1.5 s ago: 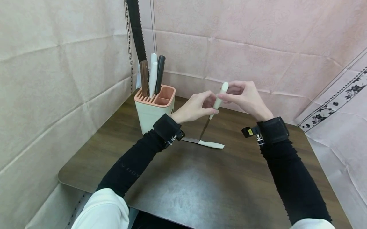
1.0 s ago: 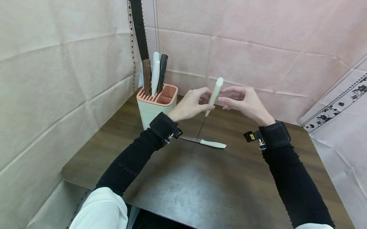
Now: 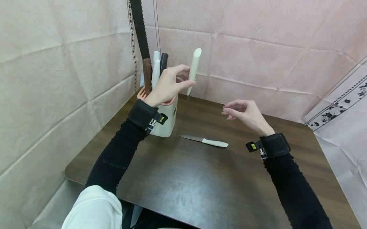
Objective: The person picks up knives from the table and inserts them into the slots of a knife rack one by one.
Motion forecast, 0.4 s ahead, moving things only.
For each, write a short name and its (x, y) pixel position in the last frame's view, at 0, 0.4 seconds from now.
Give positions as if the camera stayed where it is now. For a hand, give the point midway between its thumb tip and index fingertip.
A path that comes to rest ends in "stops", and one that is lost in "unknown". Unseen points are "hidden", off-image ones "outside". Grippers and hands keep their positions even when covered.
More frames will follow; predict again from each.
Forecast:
large knife with pale green handle: (192, 78) (187, 68)
left hand: (193, 77) (188, 67)

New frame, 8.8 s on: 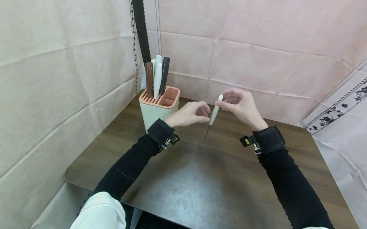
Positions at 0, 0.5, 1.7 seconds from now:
small knife with whitish handle: (213, 118) (210, 116) (180, 77)
left hand: (208, 116) (212, 112) (180, 69)
right hand: (218, 100) (216, 99) (222, 110)

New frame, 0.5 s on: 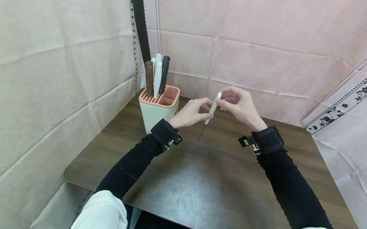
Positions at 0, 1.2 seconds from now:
small knife with whitish handle: (210, 115) (180, 76)
left hand: (212, 112) (180, 68)
right hand: (217, 98) (222, 110)

